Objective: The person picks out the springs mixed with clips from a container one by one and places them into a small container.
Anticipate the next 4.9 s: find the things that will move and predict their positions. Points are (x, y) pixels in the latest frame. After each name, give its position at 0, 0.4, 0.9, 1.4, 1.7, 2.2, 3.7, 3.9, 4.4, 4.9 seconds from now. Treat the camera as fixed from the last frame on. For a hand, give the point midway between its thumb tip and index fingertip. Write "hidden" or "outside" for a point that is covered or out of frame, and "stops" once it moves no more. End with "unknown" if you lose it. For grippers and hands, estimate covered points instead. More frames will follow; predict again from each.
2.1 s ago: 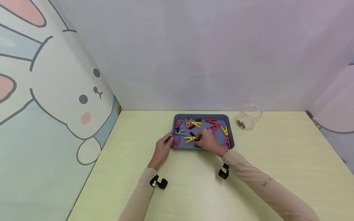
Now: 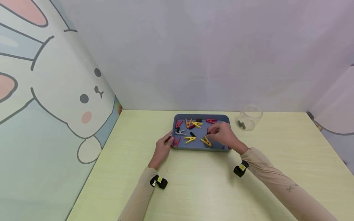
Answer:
small dark spring: (209, 133) (210, 131) (213, 130) (217, 128) (219, 127) (222, 125) (231, 121) (233, 120) (236, 117) (240, 114)
right hand: (208, 136) (211, 135) (214, 133) (218, 131) (220, 130) (223, 128) (232, 123) (234, 122) (237, 120) (242, 117)

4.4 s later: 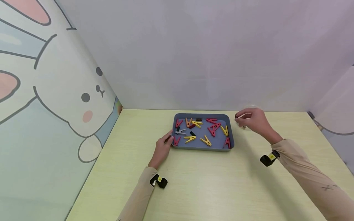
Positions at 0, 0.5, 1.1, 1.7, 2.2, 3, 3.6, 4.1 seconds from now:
small dark spring: (237, 117) (240, 114) (244, 111) (251, 109) (253, 109) (252, 109) (247, 118) (247, 118)
right hand: (237, 119) (242, 117) (246, 113) (253, 111) (255, 111) (257, 109) (258, 109) (255, 108)

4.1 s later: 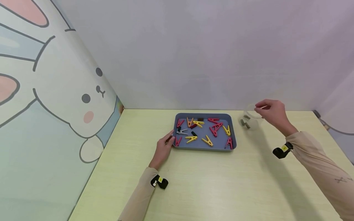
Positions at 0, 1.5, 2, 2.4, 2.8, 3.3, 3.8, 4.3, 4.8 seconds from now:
right hand: (258, 108) (248, 115) (244, 118) (238, 119) (234, 120) (229, 123) (225, 124) (220, 125) (215, 126)

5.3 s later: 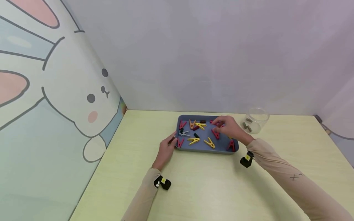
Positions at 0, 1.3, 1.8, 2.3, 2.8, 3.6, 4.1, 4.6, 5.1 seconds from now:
right hand: (214, 129) (203, 132) (199, 133) (198, 134) (197, 135) (196, 136) stops

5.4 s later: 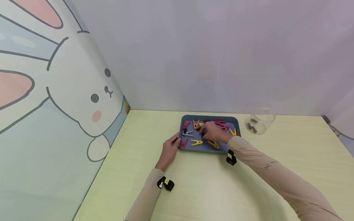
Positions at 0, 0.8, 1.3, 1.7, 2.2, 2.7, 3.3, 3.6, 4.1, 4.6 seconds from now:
small black spring: (203, 134) (206, 133) (209, 132) (210, 136) (214, 137) (216, 137) (219, 137) (220, 138) (224, 137) (226, 136)
right hand: (202, 136) (206, 136) (209, 135) (211, 139) (215, 140) (217, 141) (221, 141) (223, 141) (226, 140) (228, 140)

